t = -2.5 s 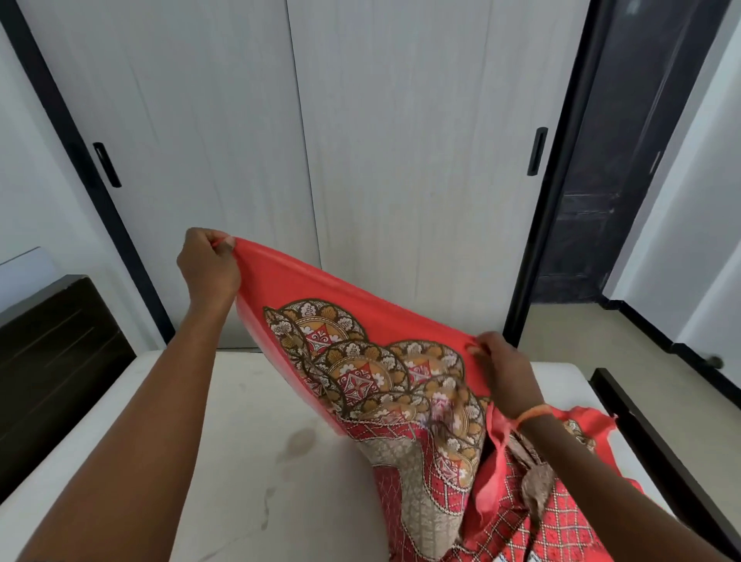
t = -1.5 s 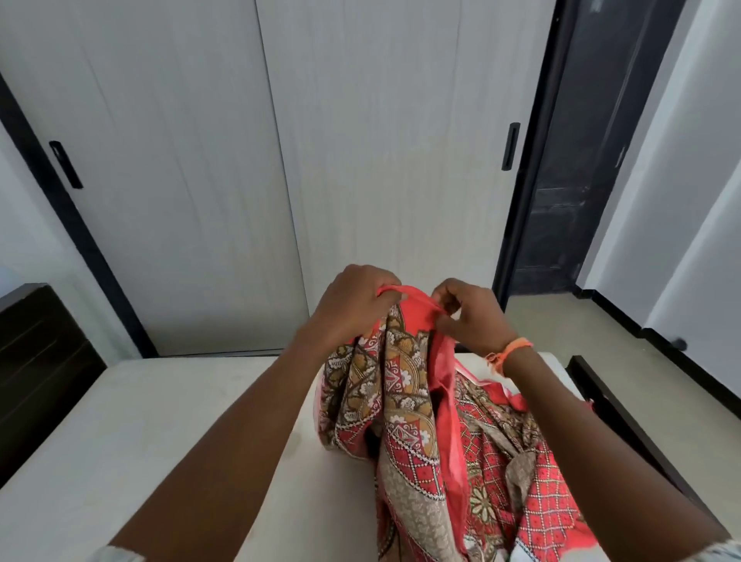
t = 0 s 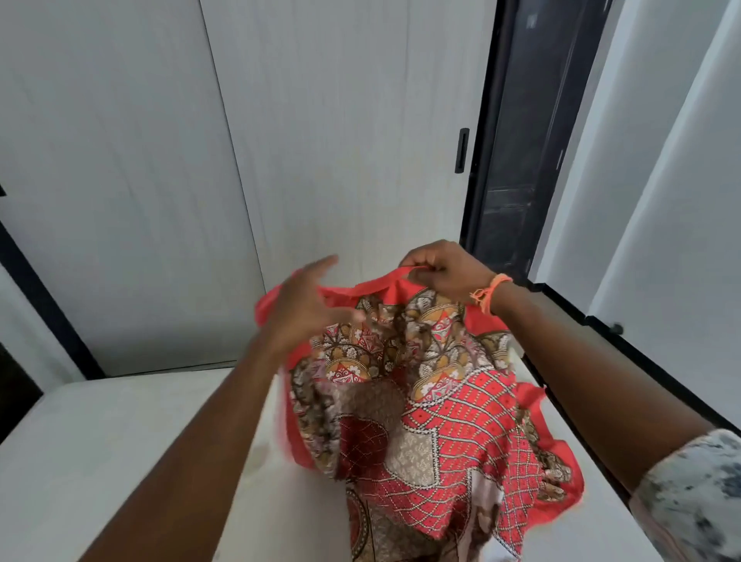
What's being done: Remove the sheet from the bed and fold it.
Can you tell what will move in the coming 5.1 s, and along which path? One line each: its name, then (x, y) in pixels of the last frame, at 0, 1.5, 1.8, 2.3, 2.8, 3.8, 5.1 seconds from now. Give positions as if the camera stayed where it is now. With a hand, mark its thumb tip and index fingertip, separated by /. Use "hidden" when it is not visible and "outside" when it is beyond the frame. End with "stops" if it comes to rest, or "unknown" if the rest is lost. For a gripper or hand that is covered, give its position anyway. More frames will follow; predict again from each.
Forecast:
red patterned bedsheet: (423, 417) (378, 455) (360, 440) (357, 437) (363, 431) (372, 435) (373, 413)
left hand: (368, 321)/(349, 266) (328, 291)/(332, 294) (299, 250)/(311, 255) (250, 233)/(265, 238) (233, 270)/(237, 275) (310, 243)/(294, 270) (337, 236)/(344, 254)
right hand: (407, 278)/(397, 279) (340, 306)/(350, 304) (374, 358)/(400, 351) (431, 400)/(429, 407) (447, 317)/(443, 332) (470, 374)/(471, 371) (448, 404)/(456, 414)

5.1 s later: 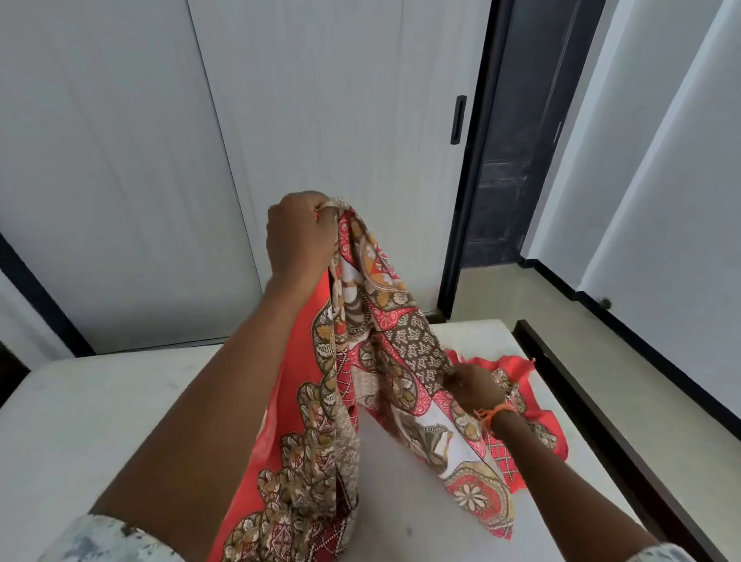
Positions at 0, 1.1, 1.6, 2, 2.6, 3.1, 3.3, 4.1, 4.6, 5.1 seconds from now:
red patterned bedsheet: (365, 388) (376, 382) (381, 367) (393, 394) (388, 389) (405, 400) (415, 410) (402, 399) (401, 400) (396, 393)
left hand: (326, 206)/(334, 225) (338, 245)/(367, 233) (357, 297)/(337, 279) (405, 294)/(385, 297) (346, 255)/(336, 247) (420, 288)/(427, 298) (406, 263)/(420, 268) (406, 251)/(404, 266) (420, 247)/(409, 266) (411, 239)/(405, 257)
right hand: (440, 378)/(448, 388) (434, 351)/(445, 358) (435, 226)/(448, 246) (412, 301)/(423, 297) (460, 363)/(461, 371) (437, 298)/(452, 297) (456, 322)/(461, 321) (448, 303)/(447, 308) (442, 330)/(450, 331) (465, 320)/(471, 323)

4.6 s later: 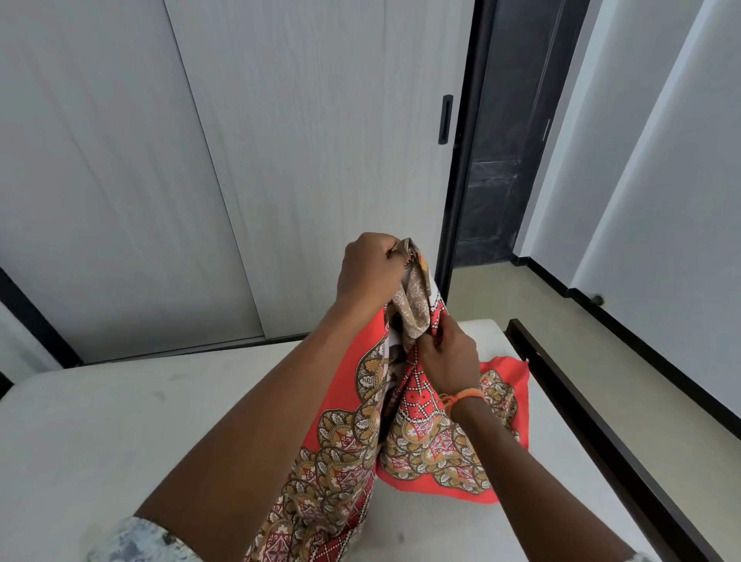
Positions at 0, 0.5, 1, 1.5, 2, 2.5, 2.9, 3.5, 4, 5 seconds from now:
red patterned bedsheet: (382, 411) (377, 404) (372, 383) (387, 403) (386, 396) (373, 382) (364, 390) (353, 437) (333, 445) (310, 456)
left hand: (399, 253)/(387, 273) (388, 245)/(381, 264) (327, 267)/(327, 269) (399, 290)/(386, 302) (405, 288)/(385, 292) (348, 265)/(345, 269) (337, 269)/(329, 275) (321, 465)/(319, 466) (325, 492)/(332, 493) (314, 527)/(343, 480)
right hand: (425, 337)/(433, 338) (449, 325)/(455, 329) (481, 252)/(474, 275) (433, 292)/(431, 289) (489, 272)/(484, 285) (472, 339)/(482, 340) (487, 369)/(481, 373) (383, 411)/(391, 432) (333, 474)/(334, 500) (332, 500)/(324, 468)

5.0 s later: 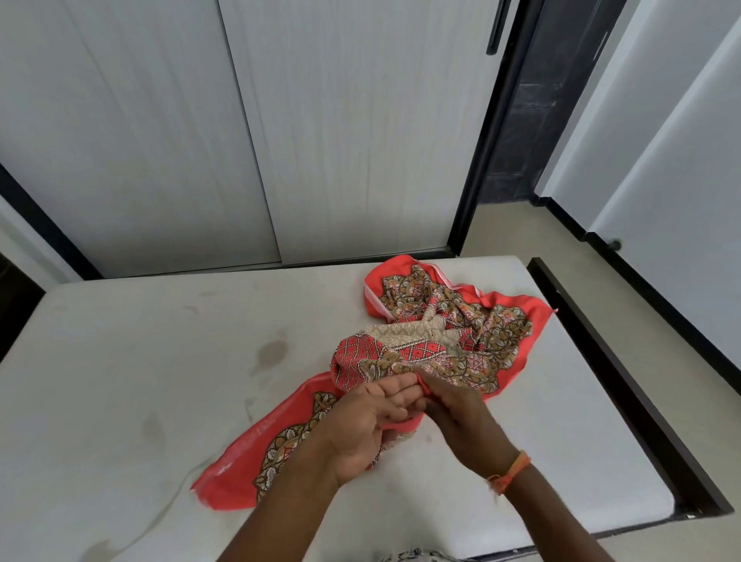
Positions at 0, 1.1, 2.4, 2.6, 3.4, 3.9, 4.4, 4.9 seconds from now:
red patterned bedsheet: (394, 359) (487, 366) (517, 274) (517, 273) (500, 276) (538, 274) (507, 255) (552, 263)
left hand: (403, 418)/(425, 382) (458, 350)/(460, 330) (329, 302)/(329, 301) (326, 325)/(318, 331) (401, 262)/(404, 269) (582, 157)/(589, 176) (627, 245)/(637, 207) (534, 246)/(535, 246)
right hand: (418, 396)/(407, 370) (693, 249)/(666, 254) outside outside outside/(679, 10) outside/(651, 29) (643, 15)/(621, 34) (689, 2)/(661, 25)

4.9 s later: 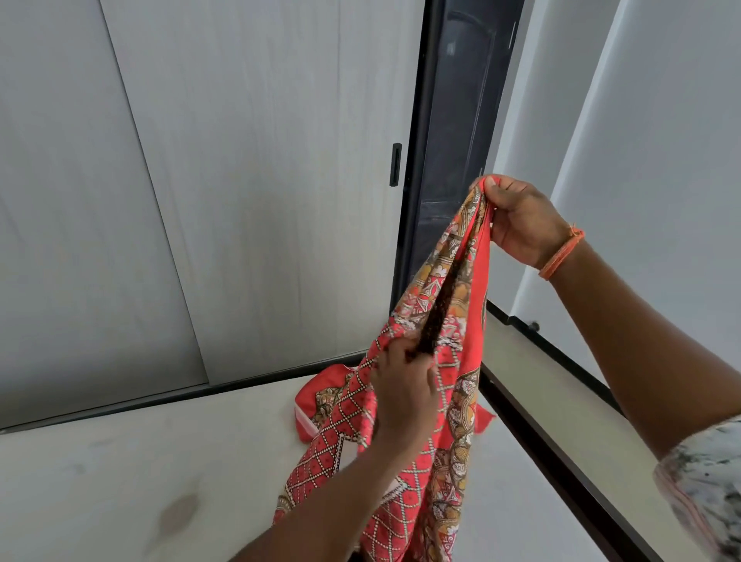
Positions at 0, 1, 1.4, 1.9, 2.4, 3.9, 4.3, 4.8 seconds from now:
red patterned bedsheet: (440, 388) (394, 380) (397, 384) (403, 417) (370, 449) (394, 401) (405, 399) (411, 397)
left hand: (427, 368)/(429, 367) (335, 302)/(336, 321) (333, 314)/(326, 310) (383, 280)/(393, 290) (381, 295)/(387, 301) (306, 355)/(297, 346) (396, 387)/(377, 376) (384, 358)/(369, 365)
right hand: (484, 183)/(469, 198) (490, 207)/(473, 215) (502, 192)/(483, 197) (509, 219)/(489, 232) (377, 279)/(383, 278) (444, 153)/(456, 193) (437, 132)/(453, 180) (464, 131)/(473, 179)

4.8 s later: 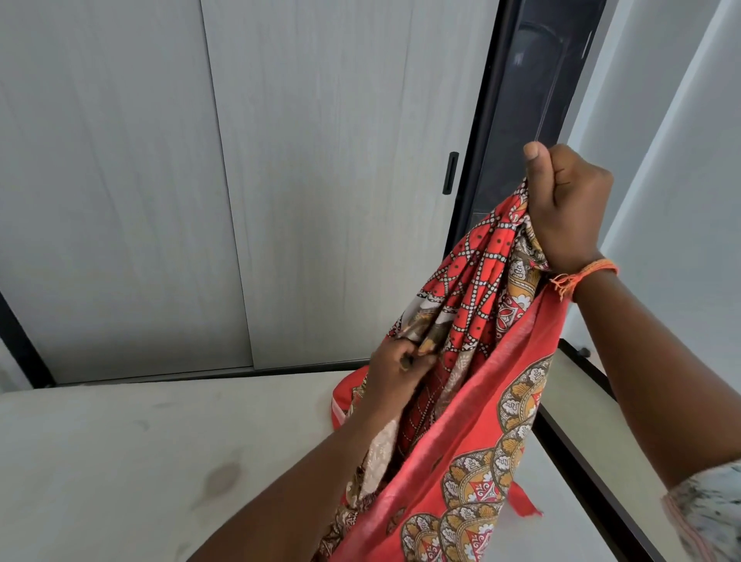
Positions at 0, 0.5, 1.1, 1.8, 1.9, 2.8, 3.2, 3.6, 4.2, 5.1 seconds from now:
red patterned bedsheet: (457, 394) (432, 380) (437, 381) (418, 417) (407, 441) (406, 407) (401, 420) (408, 422) (403, 429) (393, 428)
left hand: (432, 356)/(416, 362) (333, 300)/(329, 303) (302, 324)/(304, 332) (378, 273)/(386, 278) (404, 276)/(413, 276) (269, 397)/(263, 400) (242, 454)/(235, 465) (289, 487)/(277, 455) (293, 469)/(278, 469) (231, 441)/(232, 444)
right hand: (537, 145)/(541, 190) (521, 177)/(531, 208) (530, 176)/(540, 207) (447, 235)/(442, 242) (409, 261)/(390, 251) (425, 243)/(434, 251) (430, 239)/(441, 247) (420, 235)/(431, 247) (425, 237)/(439, 255) (401, 245)/(413, 256)

